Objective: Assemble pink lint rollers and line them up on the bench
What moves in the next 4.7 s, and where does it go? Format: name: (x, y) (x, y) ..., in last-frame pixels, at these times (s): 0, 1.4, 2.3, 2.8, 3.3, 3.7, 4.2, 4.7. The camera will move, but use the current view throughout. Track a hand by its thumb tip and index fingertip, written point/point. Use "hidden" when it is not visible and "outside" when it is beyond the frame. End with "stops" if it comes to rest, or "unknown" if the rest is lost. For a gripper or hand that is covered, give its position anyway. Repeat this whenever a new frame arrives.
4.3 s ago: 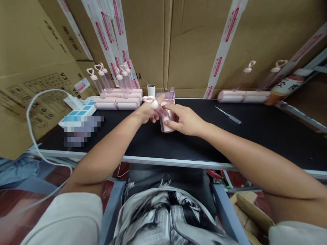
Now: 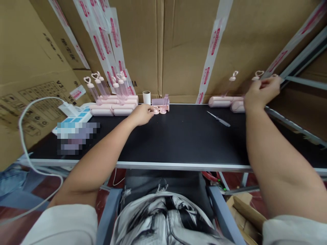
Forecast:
translucent pink handle tube: (167, 99) (173, 102) (175, 121) (174, 121) (175, 124) (170, 130) (177, 132) (177, 132)
pink heart-shaped handle cap: (152, 109) (154, 104) (166, 122) (166, 121) (168, 124) (163, 130) (161, 133) (161, 133)
left hand: (153, 115)/(155, 114) (159, 103)/(155, 105) (172, 124)/(163, 128) (173, 121)/(165, 125) (168, 125)/(166, 128) (163, 133)/(164, 131) (147, 110)/(149, 103) (145, 96)/(148, 93)
right hand: (259, 86)/(257, 80) (182, 102)/(189, 101) (173, 125)/(171, 122) (173, 124)/(171, 119) (172, 127)/(173, 129) (168, 134)/(167, 131) (170, 124)/(169, 122) (173, 119)/(170, 119)

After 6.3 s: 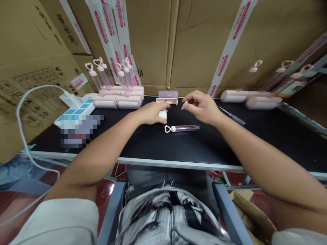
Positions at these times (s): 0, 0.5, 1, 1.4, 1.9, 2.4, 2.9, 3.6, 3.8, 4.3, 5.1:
white adhesive roll: (162, 114) (167, 113) (171, 112) (174, 113) (190, 97) (198, 91) (216, 75) (223, 70) (216, 76) (192, 97) (184, 98)
round pink end cap: (163, 107) (163, 107) (163, 107) (163, 107) (163, 107) (164, 111) (167, 109) (180, 123) (179, 122) (166, 96) (165, 94)
left hand: (164, 123)/(169, 108) (167, 118)/(170, 108) (172, 118)/(177, 105) (172, 118)/(179, 103) (164, 100)/(169, 92) (165, 114)/(163, 116) (172, 113)/(168, 109) (182, 126)/(180, 126) (182, 127)/(182, 122) (166, 95)/(161, 95) (170, 93)/(160, 97)
right hand: (182, 105)/(182, 104) (180, 110)/(187, 106) (178, 116)/(181, 106) (177, 116)/(181, 109) (190, 95)/(202, 98) (197, 88)/(208, 93) (223, 72)/(225, 83) (229, 67)/(230, 79) (222, 70)/(226, 81) (196, 91)/(193, 92) (192, 96)/(190, 96)

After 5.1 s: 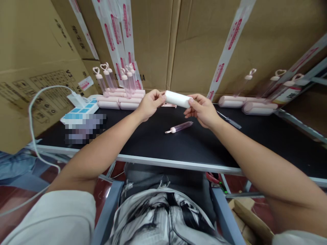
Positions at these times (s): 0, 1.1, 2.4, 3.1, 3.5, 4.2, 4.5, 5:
white adhesive roll: (178, 99) (166, 95) (167, 98) (171, 102) (173, 99) (177, 106) (179, 106) (174, 105)
pink roller frame: (170, 105) (170, 105) (172, 88) (179, 99) (181, 96) (185, 104) stops
round pink end cap: (165, 97) hidden hidden hidden hidden (184, 99) (184, 102) hidden
left hand: (168, 97)/(160, 100) (158, 88)/(152, 89) (159, 88)/(156, 91) (167, 91)/(165, 90) (180, 109)/(171, 84) (176, 119)/(185, 91) (180, 111)/(187, 95) (181, 109)/(179, 102)
right hand: (188, 99)/(187, 99) (183, 106)/(177, 102) (175, 111)/(179, 109) (170, 122)/(175, 87) (169, 119)/(175, 86) (197, 81)/(173, 97) (189, 88)/(176, 100) (182, 99)/(184, 103)

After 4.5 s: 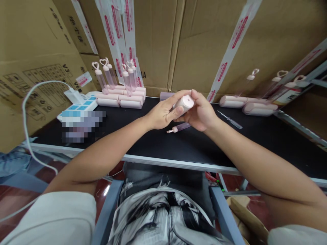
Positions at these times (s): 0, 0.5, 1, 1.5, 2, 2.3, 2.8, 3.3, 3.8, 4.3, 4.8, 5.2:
translucent pink handle tube: (183, 127) (183, 127) (183, 127) (183, 127) (183, 127) (183, 127) (183, 126) (181, 111) (177, 107) (177, 108) (178, 107) (177, 116)
pink heart-shaped handle cap: (173, 130) (173, 130) (173, 130) (173, 130) (173, 130) (173, 130) (173, 130) (196, 130) hidden hidden hidden hidden
white adhesive roll: (182, 105) (176, 104) (175, 103) (176, 102) (174, 105) (172, 105) (156, 98) (157, 97) (159, 99) (160, 101) (164, 102) (165, 111)
pink roller frame: (188, 103) (187, 101) (187, 102) (188, 101) (181, 107) (179, 106) (164, 100) (165, 97) (166, 100) (167, 103) (170, 104) (171, 114)
left hand: (184, 110)/(191, 94) (184, 108)/(182, 101) (185, 107)/(180, 102) (186, 107)/(181, 101) (183, 104)/(178, 104) (182, 102)/(176, 106) (160, 79)/(166, 98) (170, 90)/(166, 99) (172, 94)/(167, 99) (174, 100)/(167, 99) (179, 102)/(169, 97) (179, 108)/(172, 108)
right hand: (193, 86)/(179, 99) (186, 98)/(187, 102) (181, 102)/(182, 96) (184, 102)/(183, 96) (184, 101)/(180, 97) (181, 104)/(177, 96) (176, 117)/(185, 125) (187, 124)/(184, 116) (180, 115)/(180, 110) (179, 115)/(173, 111) (179, 115)/(174, 107) (174, 123)/(174, 121)

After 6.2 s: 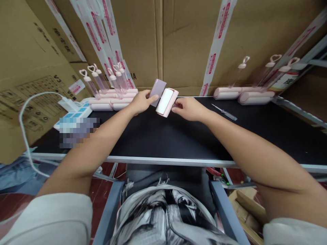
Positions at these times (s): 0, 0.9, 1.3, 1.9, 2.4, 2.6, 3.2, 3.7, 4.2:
translucent pink handle tube: (176, 105) (173, 109) (170, 93) (216, 83) (245, 77) (244, 79) (241, 80) stops
pink heart-shaped handle cap: hidden hidden (185, 88) (228, 72) (254, 62) (252, 65) stops
white adhesive roll: (165, 101) (163, 103) (153, 97) (200, 98) (230, 99) stops
pink roller frame: (171, 103) (169, 106) (159, 97) (202, 94) (230, 93) (229, 94) stops
translucent pink roller cover: (157, 92) (162, 103) (150, 99) (202, 99) (229, 99) stops
pink lint roller with heart handle: (123, 105) (123, 105) (123, 105) (123, 105) (123, 105) (123, 105) (123, 105) (124, 106) (163, 105)
left hand: (159, 96)/(156, 94) (166, 109)/(165, 107) (161, 100)/(159, 99) (164, 96)/(164, 107) (168, 110)/(166, 113) (167, 111)/(166, 113) (135, 78)/(133, 79) (127, 90)/(121, 86) (156, 83)/(148, 87)
right hand: (173, 110)/(175, 112) (170, 114)/(174, 116) (175, 90)/(173, 94) unknown

